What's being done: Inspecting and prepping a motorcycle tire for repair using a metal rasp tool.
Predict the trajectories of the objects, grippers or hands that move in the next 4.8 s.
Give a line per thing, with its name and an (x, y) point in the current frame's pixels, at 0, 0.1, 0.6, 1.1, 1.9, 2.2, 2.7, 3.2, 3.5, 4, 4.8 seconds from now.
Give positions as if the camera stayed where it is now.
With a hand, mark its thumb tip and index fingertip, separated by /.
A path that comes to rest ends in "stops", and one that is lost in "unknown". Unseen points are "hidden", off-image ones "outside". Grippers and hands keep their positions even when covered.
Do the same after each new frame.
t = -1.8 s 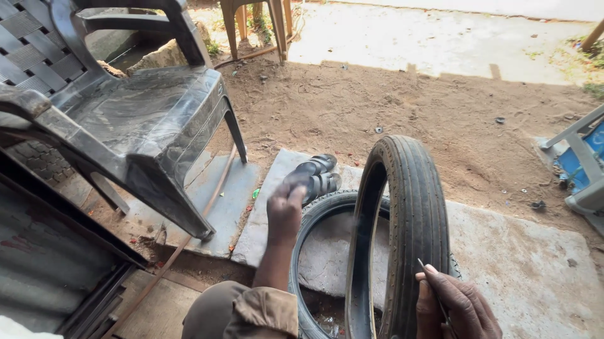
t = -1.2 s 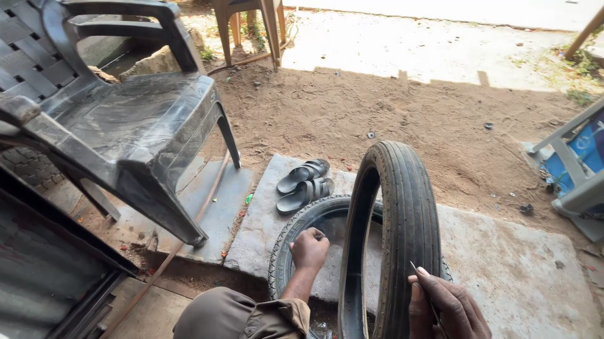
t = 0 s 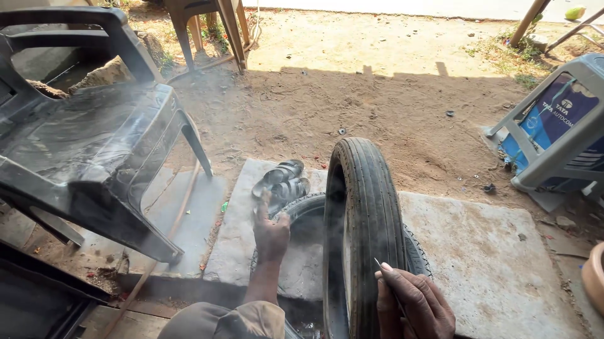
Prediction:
thin metal rasp tool with bent end: (396, 297) (397, 296) (398, 298) (430, 288) (416, 217) (415, 233) (431, 296) (420, 229) (420, 264) (424, 251) (416, 242)
left hand: (284, 213)/(262, 188) (290, 211)/(280, 194) (315, 204)/(337, 213) (339, 211)/(371, 229) (350, 221)/(377, 223) (351, 222)/(378, 225) (355, 222)/(378, 227) stops
right hand: (383, 277)/(388, 268) (380, 277)/(387, 267) (380, 278)/(386, 267) (399, 259)/(398, 244) (384, 202)/(380, 201) (384, 213)/(382, 209) (397, 264)/(400, 252) (388, 210)/(386, 208) (390, 237)/(391, 231) (394, 224)/(396, 220) (387, 219)/(390, 211)

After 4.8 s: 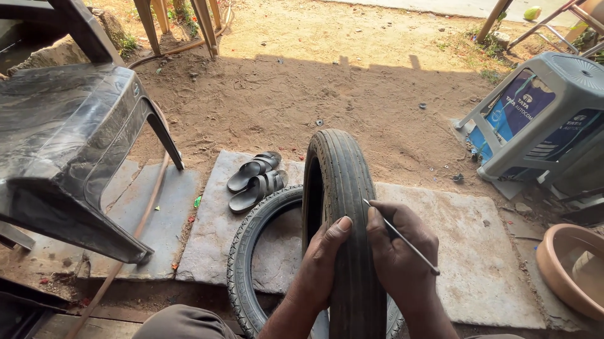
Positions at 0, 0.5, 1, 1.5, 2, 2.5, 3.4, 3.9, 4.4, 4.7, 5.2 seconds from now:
thin metal rasp tool with bent end: (402, 236) (408, 221) (410, 265) (412, 236) (416, 228) (420, 273) (413, 285) (414, 227) (409, 260) (423, 291) (411, 246)
right hand: (374, 213)/(376, 205) (375, 203)/(372, 201) (381, 235)/(380, 229) (380, 217)/(375, 212) (382, 208)/(379, 207) (388, 242)/(388, 233) (383, 250)/(384, 242) (383, 206)/(381, 202) (382, 230)/(383, 226) (390, 258)/(389, 249) (382, 218)/(380, 214)

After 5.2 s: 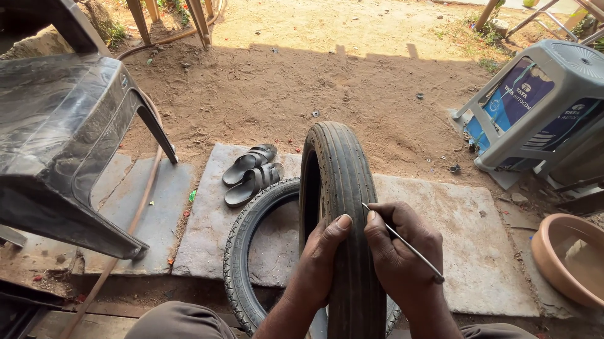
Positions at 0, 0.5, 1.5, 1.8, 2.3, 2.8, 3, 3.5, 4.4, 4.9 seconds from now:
thin metal rasp tool with bent end: (403, 241) (419, 269) (408, 285) (413, 237) (411, 252) (409, 224) (406, 218) (408, 249) (417, 250) (433, 264)
left hand: (340, 218)/(362, 220) (342, 219)/(361, 227) (344, 222)/(360, 226) (341, 220)/(362, 222) (344, 220)/(363, 223) (344, 221)/(364, 222) (341, 219)/(360, 222) (340, 221)/(359, 226) (348, 225)/(364, 224) (349, 224)/(370, 230)
right hand: (373, 214)/(371, 210) (384, 239)/(381, 230) (378, 251)/(379, 240) (380, 214)/(376, 210) (379, 226)/(377, 221) (377, 204)/(374, 200) (373, 198)/(369, 195) (374, 224)/(373, 220) (383, 224)/(380, 218) (395, 238)/(390, 229)

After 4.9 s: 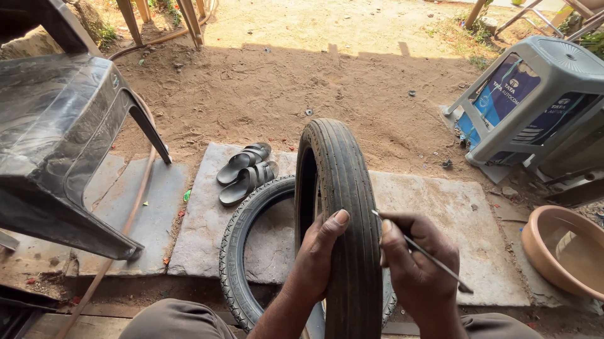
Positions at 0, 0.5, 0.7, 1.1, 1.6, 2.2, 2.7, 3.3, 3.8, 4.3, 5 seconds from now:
worn ribbed motorcycle tire: (341, 229) (334, 225) (335, 227) (337, 230) (319, 225) (226, 201) (253, 201) (237, 183) (266, 184) (310, 187) (314, 237)
motorcycle tire with zigzag tread: (309, 255) (309, 255) (309, 255) (309, 255) (309, 255) (315, 254) (344, 247) (387, 250) (416, 220) (418, 225) (423, 237)
thin metal rasp tool with bent end: (422, 250) (398, 204) (400, 229) (417, 262) (351, 307) (319, 329) (363, 299) (402, 300) (423, 255) (413, 265) (447, 247)
left hand: (340, 213)/(361, 220) (331, 212)/(349, 215) (334, 214)/(351, 218) (338, 217)/(352, 221) (311, 208)/(325, 201) (205, 223)/(231, 216) (197, 231)/(224, 226) (178, 205)/(229, 176) (245, 189)/(272, 191) (300, 182)/(307, 175) (308, 203)/(322, 191)
right hand: (385, 227)/(380, 218) (364, 188)/(360, 187) (367, 206)/(366, 203) (382, 243)/(377, 236) (354, 279)/(353, 283) (315, 321)/(326, 325) (353, 286)/(361, 307) (397, 287)/(399, 306) (419, 250)/(424, 262) (403, 257)/(409, 262) (423, 243)/(427, 252)

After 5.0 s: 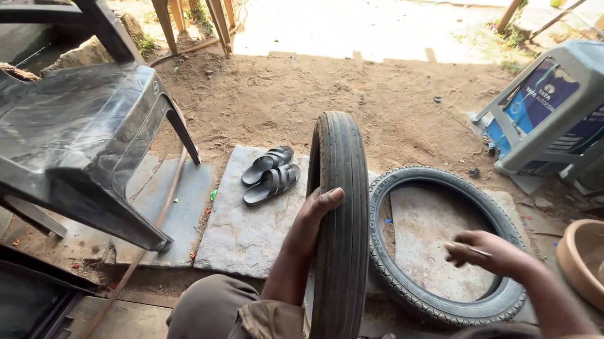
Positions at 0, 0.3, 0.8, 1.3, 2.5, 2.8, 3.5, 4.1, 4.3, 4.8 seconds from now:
worn ribbed motorcycle tire: (338, 226) (336, 236) (331, 254) (331, 253) (350, 220) (346, 213) (347, 210) stops
thin metal rasp tool with bent end: (471, 249) hidden hidden hidden (433, 200) (416, 189) (409, 162) (408, 161) (407, 158) (417, 176)
left hand: (333, 193)/(346, 185) (330, 193)/(345, 195) (319, 201)/(336, 207) (311, 190)/(311, 177) (347, 183)/(357, 181) (347, 184)/(365, 184) (349, 192)/(359, 182) (348, 196)/(356, 183) (348, 197)/(357, 183) (350, 203)/(358, 187)
right hand: (446, 244)/(450, 254) (510, 289)/(497, 300) outside unknown

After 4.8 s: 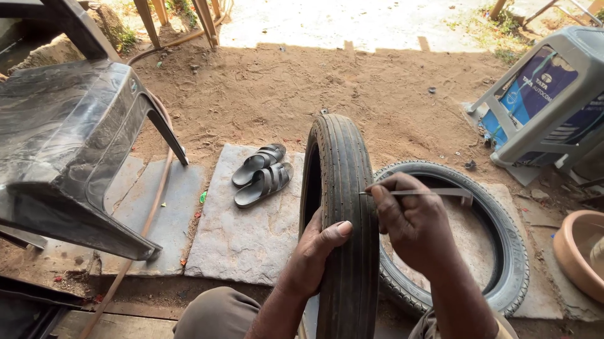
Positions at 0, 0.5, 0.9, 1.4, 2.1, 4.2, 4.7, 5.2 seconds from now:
thin metal rasp tool with bent end: (418, 192) (424, 228) (413, 174) (416, 162) (420, 170) (436, 243) (420, 233) (458, 246)
right hand: (375, 190)/(371, 196) (377, 213)/(374, 217) (373, 180)/(377, 185) (374, 175)/(376, 178) (381, 181)/(380, 185) (414, 236)/(409, 243) (403, 233)/(398, 237) (437, 243)/(428, 241)

